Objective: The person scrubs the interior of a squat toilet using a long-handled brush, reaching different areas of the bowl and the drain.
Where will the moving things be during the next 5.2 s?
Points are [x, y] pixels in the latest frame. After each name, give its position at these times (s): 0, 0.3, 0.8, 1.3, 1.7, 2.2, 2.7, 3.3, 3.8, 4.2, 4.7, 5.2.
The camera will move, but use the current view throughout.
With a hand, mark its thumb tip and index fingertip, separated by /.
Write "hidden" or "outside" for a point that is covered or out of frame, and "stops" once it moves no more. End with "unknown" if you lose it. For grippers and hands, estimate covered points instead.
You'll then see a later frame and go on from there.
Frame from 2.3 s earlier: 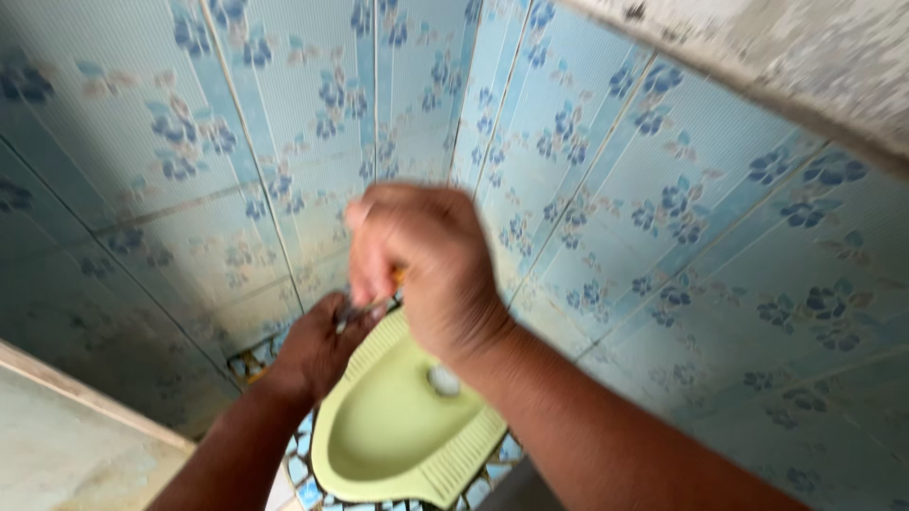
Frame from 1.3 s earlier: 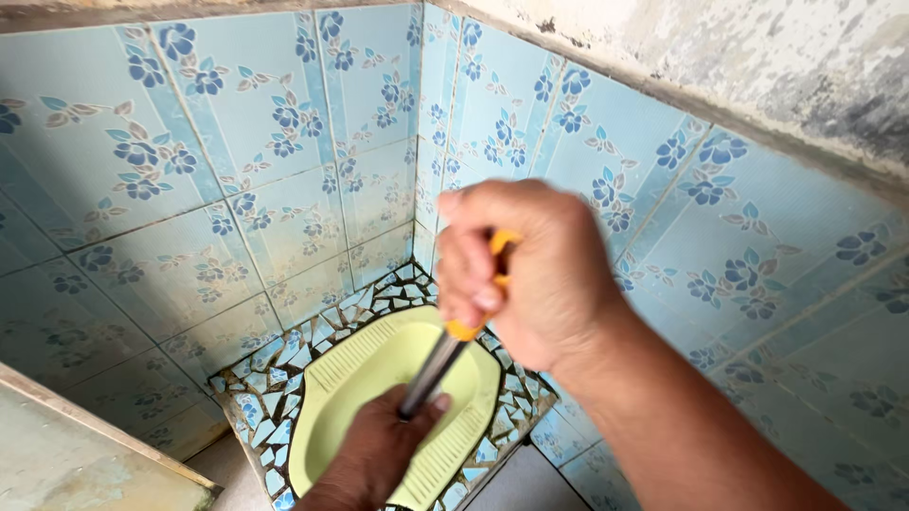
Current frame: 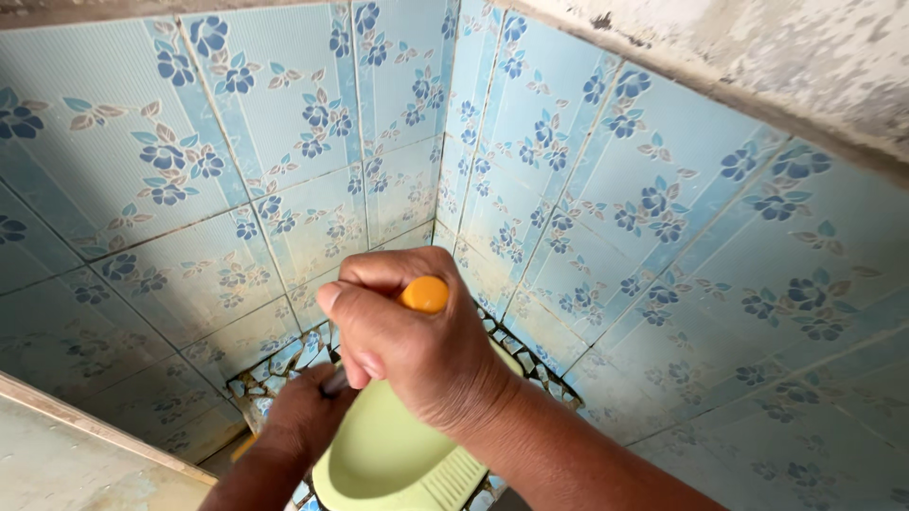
long-handled scrub brush with orange grip: [334, 383] [393, 406] [453, 433] [318, 345] [319, 356] [416, 389] [448, 379] [312, 370] [359, 378] [467, 388] [353, 351] [312, 373]
left hand: [366, 387]/[354, 391] [413, 410]/[391, 430] [473, 444]/[456, 453] [355, 346]/[336, 342] [346, 353]/[338, 360] [441, 388]/[419, 413] [482, 373]/[456, 402] [340, 361]/[337, 364] [400, 369]/[387, 379] [491, 391]/[468, 418] [389, 352]/[384, 344] [341, 369]/[335, 369]
right hand: [329, 294]/[371, 351] [405, 283]/[461, 337] [439, 208]/[507, 286] [253, 244]/[296, 306] [254, 278]/[304, 335] [378, 260]/[449, 313] [552, 8]/[487, 244] [293, 325]/[320, 380] [368, 268]/[402, 341] [430, 176]/[497, 265] [325, 207]/[398, 285] [276, 330]/[335, 364]

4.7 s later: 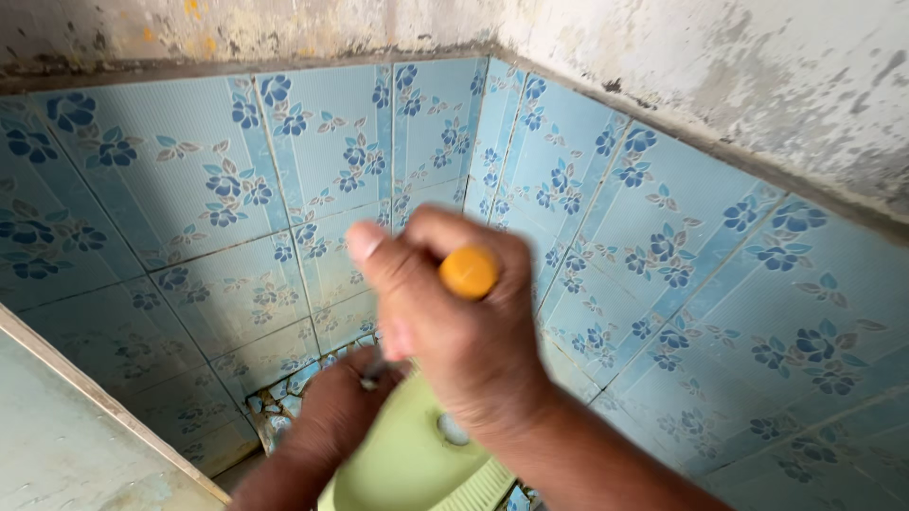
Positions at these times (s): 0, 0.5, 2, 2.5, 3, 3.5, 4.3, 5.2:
long-handled scrub brush with orange grip: [372, 372] [331, 391] [353, 374] [336, 399] [427, 424] [441, 404] [327, 398] [472, 436]
left hand: [402, 378]/[398, 371] [356, 392]/[350, 392] [378, 374]/[368, 361] [387, 363]/[390, 375] [455, 424]/[432, 438] [466, 410]/[445, 423] [357, 401]/[354, 403] [505, 449]/[464, 475]
right hand: [367, 244]/[420, 311] [310, 345]/[357, 380] [331, 305]/[371, 347] [306, 372]/[364, 395] [417, 329]/[482, 362] [512, 194]/[485, 303] [328, 346]/[359, 390] [400, 263]/[497, 313]

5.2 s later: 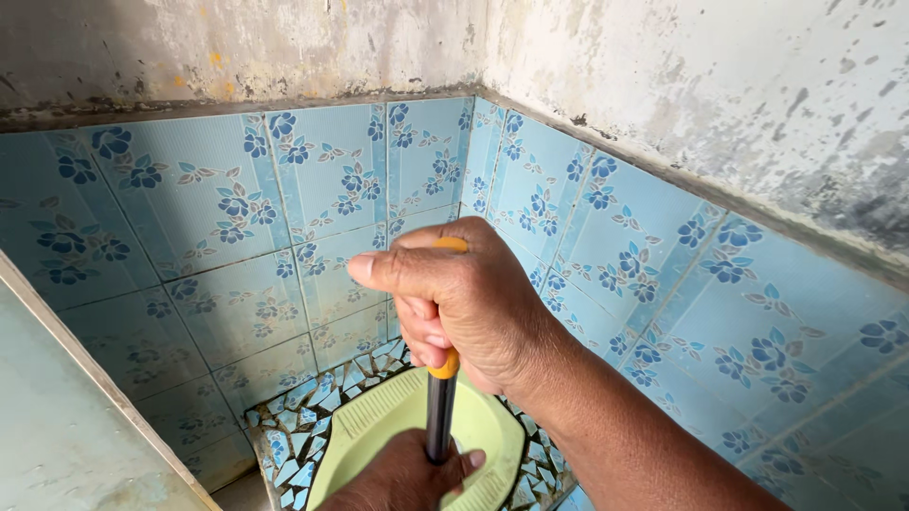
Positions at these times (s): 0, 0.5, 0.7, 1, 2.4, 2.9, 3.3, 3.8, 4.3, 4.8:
long-handled scrub brush with orange grip: [439, 430] [332, 361] [339, 350] [346, 350] [336, 356] [343, 375] [370, 397] [395, 386] [338, 353] [356, 380]
left hand: [480, 455]/[442, 482] [363, 377]/[358, 376] [376, 357]/[369, 361] [388, 355]/[386, 371] [372, 362]/[372, 362] [377, 393]/[369, 394] [405, 410]/[395, 416] [421, 408]/[394, 433] [367, 373]/[355, 370] [385, 394]/[375, 398]
right hand: [362, 264]/[441, 305] [277, 300]/[327, 342] [297, 263]/[336, 302] [317, 267]/[357, 303] [306, 309]/[302, 307] [339, 331]/[321, 341] [366, 336]/[350, 350] [395, 282]/[370, 283] [323, 304]/[303, 309] [357, 323]/[339, 331]

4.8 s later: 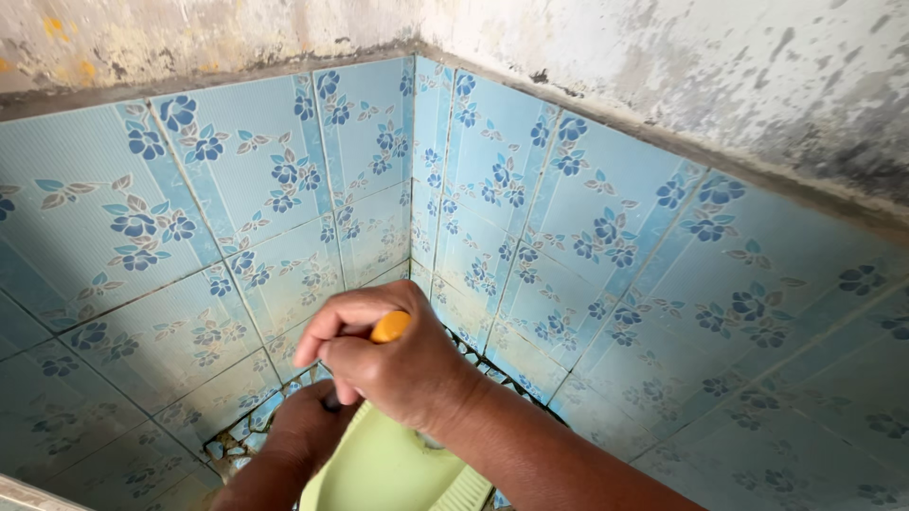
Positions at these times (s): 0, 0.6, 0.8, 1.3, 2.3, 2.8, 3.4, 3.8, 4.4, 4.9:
long-handled scrub brush with orange grip: [334, 400] [460, 409] [464, 402] [350, 391] [459, 418] [468, 336] [431, 419] [384, 377] [340, 416] [443, 451]
left hand: [365, 400]/[354, 404] [475, 422]/[448, 441] [487, 413]/[455, 449] [375, 389]/[365, 383] [463, 430]/[439, 446] [472, 347]/[450, 348] [439, 419]/[421, 432] [411, 382]/[399, 393] [362, 417]/[352, 424] [466, 450]/[448, 469]
right hand: [329, 351]/[309, 365] [493, 319]/[466, 325] [473, 274]/[442, 279] [368, 320]/[336, 325] [504, 324]/[474, 325] [511, 248]/[500, 235] [452, 307]/[435, 313] [372, 228]/[362, 236] [335, 331]/[316, 350] [449, 333]/[416, 350]

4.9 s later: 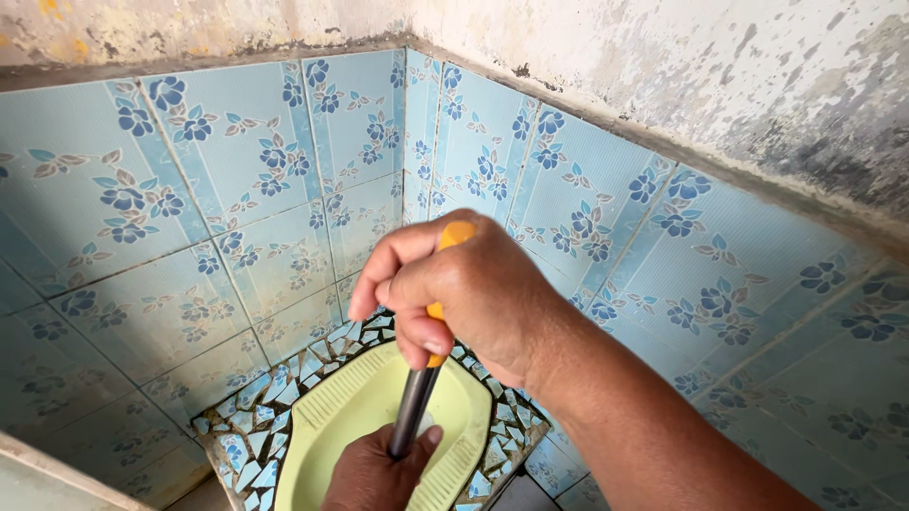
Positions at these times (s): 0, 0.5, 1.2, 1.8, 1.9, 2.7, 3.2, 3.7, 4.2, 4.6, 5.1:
long-handled scrub brush with orange grip: [408, 424] [337, 355] [285, 378] [402, 407] [406, 406] [267, 370] [327, 411] [421, 405] [287, 342] [283, 370] [360, 412]
left hand: [437, 431]/[420, 451] [377, 359]/[358, 376] [323, 379]/[315, 380] [432, 415]/[413, 435] [438, 414]/[418, 438] [303, 372]/[287, 360] [359, 411]/[338, 426] [450, 419]/[428, 441] [328, 349]/[307, 345] [319, 376]/[302, 367] [393, 412]/[367, 431]
right hand: [400, 299]/[371, 316] [351, 106]/[332, 210] [230, 280]/[270, 329] [367, 245]/[427, 285] [394, 160]/[416, 270] [265, 307]/[290, 348] [319, 300]/[364, 358] [417, 184]/[454, 255] [300, 226]/[308, 296] [283, 322]/[311, 367] [358, 295]/[394, 355]

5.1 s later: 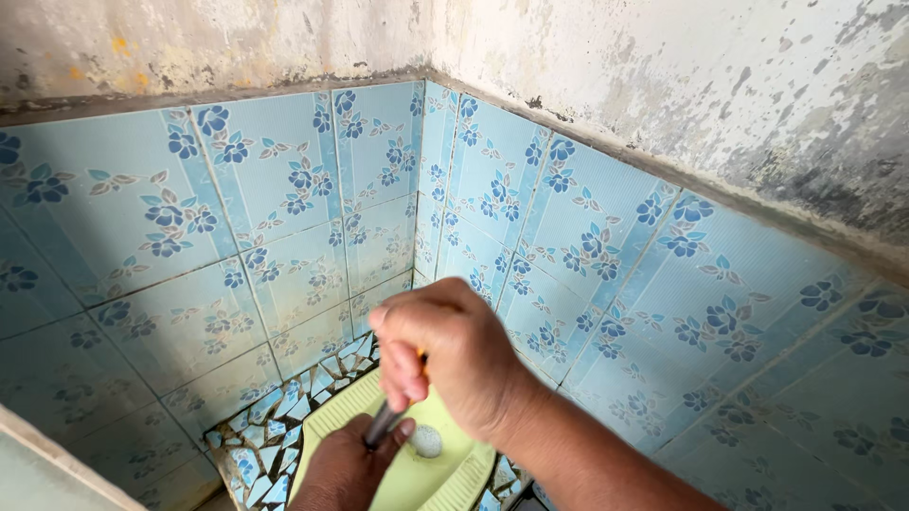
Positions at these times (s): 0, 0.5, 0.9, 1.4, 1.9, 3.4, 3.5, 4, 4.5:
long-handled scrub brush with orange grip: [379, 427] [411, 411] [291, 393] [297, 404] [399, 418] [370, 389] [383, 396] [422, 381] [331, 377]
left hand: [408, 429]/[382, 447] [448, 418]/[420, 437] [322, 390]/[307, 388] [331, 411]/[323, 413] [431, 435]/[414, 455] [404, 389]/[400, 396] [419, 393]/[415, 399] [459, 389]/[433, 417] [365, 342]/[367, 359]
right hand: [388, 314]/[420, 372] [382, 250]/[436, 299] [268, 302]/[299, 354] [288, 334]/[314, 378] [387, 281]/[430, 319] [357, 323]/[386, 370] [377, 325]/[406, 371] [435, 196]/[438, 308] [321, 313]/[328, 346]

